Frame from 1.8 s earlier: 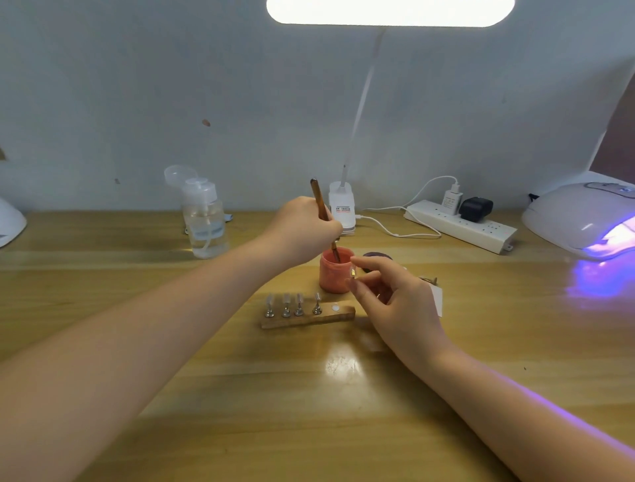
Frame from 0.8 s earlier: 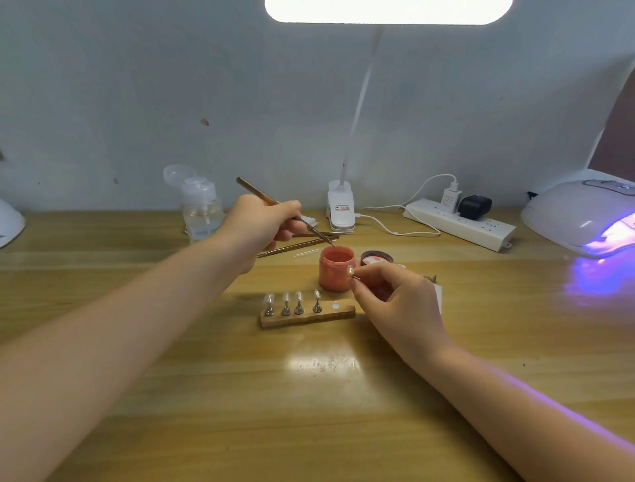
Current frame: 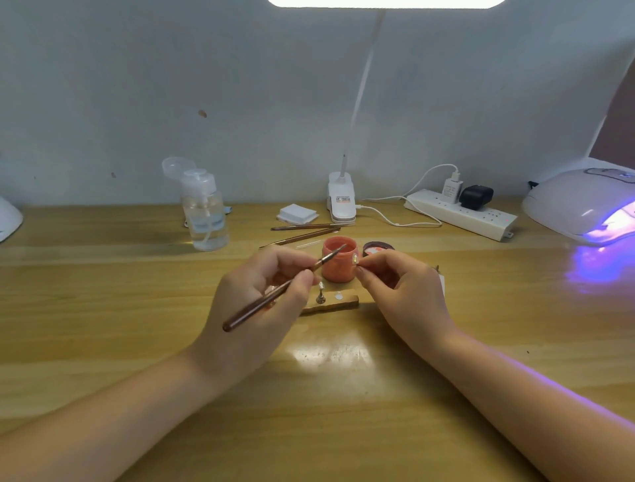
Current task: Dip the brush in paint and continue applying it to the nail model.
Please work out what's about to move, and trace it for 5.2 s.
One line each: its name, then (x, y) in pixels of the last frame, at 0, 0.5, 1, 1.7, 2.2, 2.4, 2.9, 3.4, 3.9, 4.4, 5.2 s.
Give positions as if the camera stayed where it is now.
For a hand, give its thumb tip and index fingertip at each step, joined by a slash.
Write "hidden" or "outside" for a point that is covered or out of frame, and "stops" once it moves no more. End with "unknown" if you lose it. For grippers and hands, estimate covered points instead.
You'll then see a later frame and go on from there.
brown-handled nail brush: (285, 287) (291, 298) (294, 302) (291, 296) (292, 305) (296, 299) (289, 300) (277, 281) (283, 282) (282, 284) (278, 284)
left hand: (310, 275)/(319, 261) (320, 284)/(328, 270) (320, 286)/(328, 279) (319, 281)/(325, 272) (319, 291)/(327, 282) (324, 288)/(333, 270) (316, 287)/(326, 279) (294, 263)/(303, 274) (301, 258)/(308, 271) (299, 260)/(308, 272) (296, 260)/(306, 270)

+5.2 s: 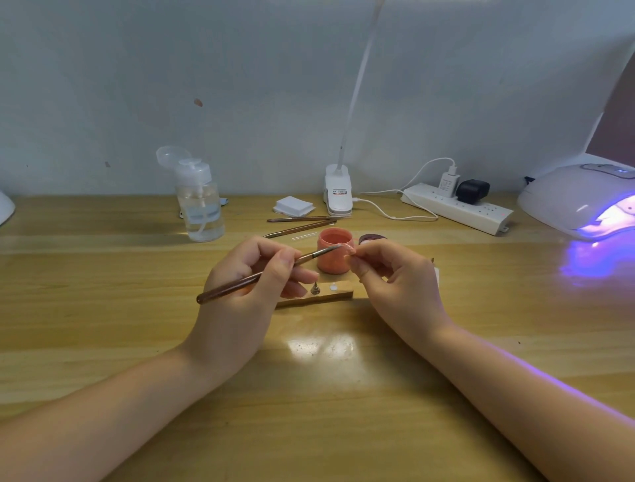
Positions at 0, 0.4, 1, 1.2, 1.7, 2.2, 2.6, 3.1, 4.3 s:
left hand: (290, 249)/(300, 259) (302, 258)/(309, 263) (298, 252)/(305, 259) (299, 256)/(306, 264) (291, 256)/(303, 263) (291, 250)/(301, 259) (289, 251)/(298, 262) (301, 257)/(308, 264) (284, 250)/(297, 255)

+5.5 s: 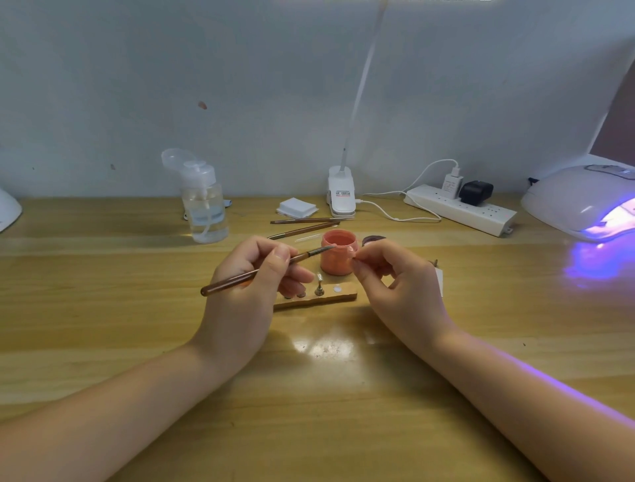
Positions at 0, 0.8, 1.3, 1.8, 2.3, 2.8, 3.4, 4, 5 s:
brown-handled nail brush: (269, 268) (280, 277) (240, 259) (238, 262) (241, 267) (267, 262) (266, 251) (323, 203) (270, 250)
nail tip on small metal stand: (351, 253) (353, 252) (347, 261) (342, 275) (343, 279) (364, 272) hidden hidden hidden
nail tip on small metal stand: (319, 286) (319, 286) (319, 286) (319, 286) (319, 286) (319, 286) (343, 277) (355, 266) (354, 256)
wooden nail stand holder: (311, 298) (311, 298) (311, 298) (311, 298) (311, 298) (333, 289) stops
left hand: (283, 249)/(298, 258) (296, 255)/(308, 265) (245, 238)/(262, 243) (243, 238)/(258, 241) (249, 242)/(265, 246) (282, 239)/(292, 246) (280, 228)/(290, 240) (331, 206)/(333, 216) (278, 239)/(301, 243)
right hand: (353, 265)/(351, 262) (350, 265)/(348, 257) (347, 267)/(346, 269) (338, 279)/(341, 278) (340, 282)/(343, 285) (347, 275)/(357, 286) (341, 276)/(341, 279) (351, 277)/(348, 274) (353, 264)/(351, 260)

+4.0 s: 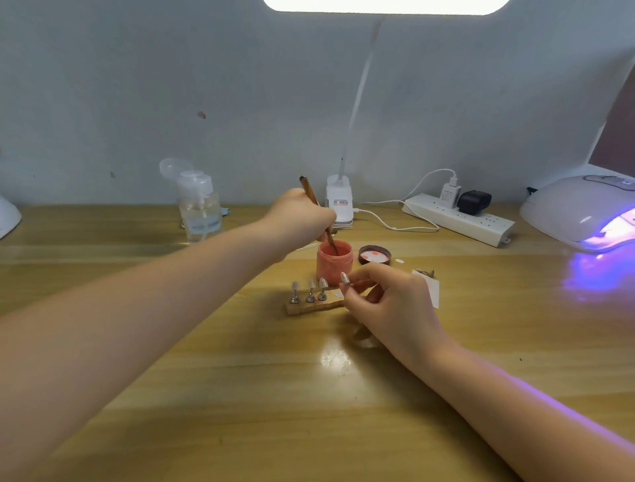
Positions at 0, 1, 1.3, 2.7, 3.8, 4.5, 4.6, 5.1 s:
brown-handled nail brush: (319, 214) (264, 262) (268, 271) (270, 274) (267, 246) (324, 220) (315, 216) (275, 243)
nail tip on small metal stand: (346, 280) (347, 269) (346, 271) (350, 266) stops
left hand: (327, 217)/(328, 226) (273, 250)/(295, 254) (282, 255)/(301, 266) (285, 257)/(299, 261) (292, 243)/(303, 247) (336, 237)/(336, 244) (331, 223)/(329, 230) (296, 233)/(301, 239)
right hand: (346, 288)/(343, 286) (348, 276)/(346, 271) (347, 279)/(345, 272) (352, 275)/(351, 272) stops

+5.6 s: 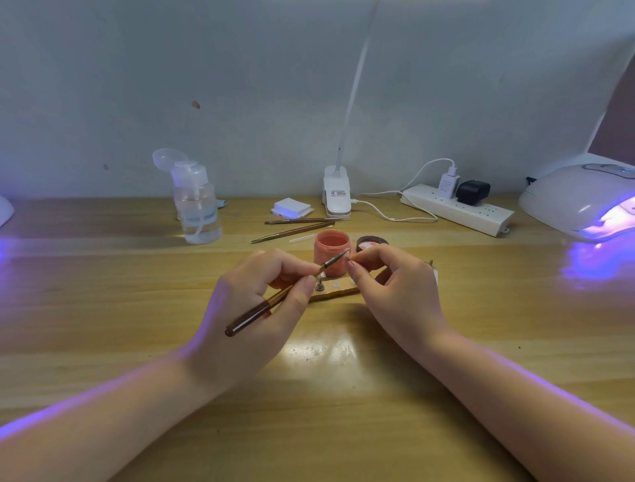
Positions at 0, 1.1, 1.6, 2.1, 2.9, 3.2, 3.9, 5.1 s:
brown-handled nail brush: (287, 291) (279, 296) (276, 288) (277, 282) (283, 299) (288, 294) (284, 294) (292, 292)
left hand: (316, 277)/(325, 266) (306, 278)/(314, 278) (303, 268)/(310, 268) (301, 264)/(308, 262) (312, 284)/(318, 279) (315, 284)/(323, 273) (310, 276)/(312, 278) (310, 286)/(324, 268)

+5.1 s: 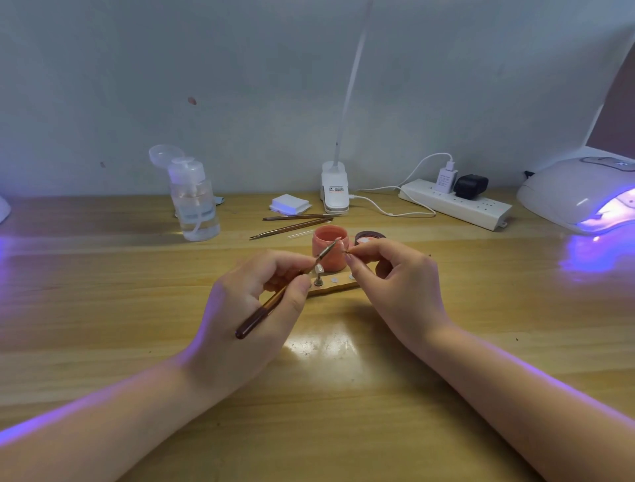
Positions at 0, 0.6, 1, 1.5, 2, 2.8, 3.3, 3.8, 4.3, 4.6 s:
brown-handled nail brush: (290, 286) (278, 288) (276, 279) (292, 283) (288, 292) (278, 294) (278, 291) (264, 273) (259, 265) (266, 268)
nail tip on small metal stand: (343, 248) (343, 250) (344, 248) (345, 247) (346, 249) (345, 250) (345, 250) (348, 248) (332, 261) (335, 268)
left hand: (308, 280)/(322, 262) (294, 272)/(311, 266) (291, 264)/(305, 258) (312, 275)/(325, 258) (308, 278)/(323, 267) (294, 278)/(315, 271) (293, 271)/(313, 267) (283, 258)/(295, 253) (266, 249)/(279, 243) (275, 253)/(286, 245)
right hand: (347, 259)/(345, 253) (346, 259)/(345, 253) (346, 259)/(344, 257) (347, 257)/(346, 254) (348, 258)/(346, 253) (348, 258)/(346, 254) (347, 257)/(345, 256) (348, 256)/(348, 255) (332, 263)/(333, 267) (331, 268)/(333, 271)

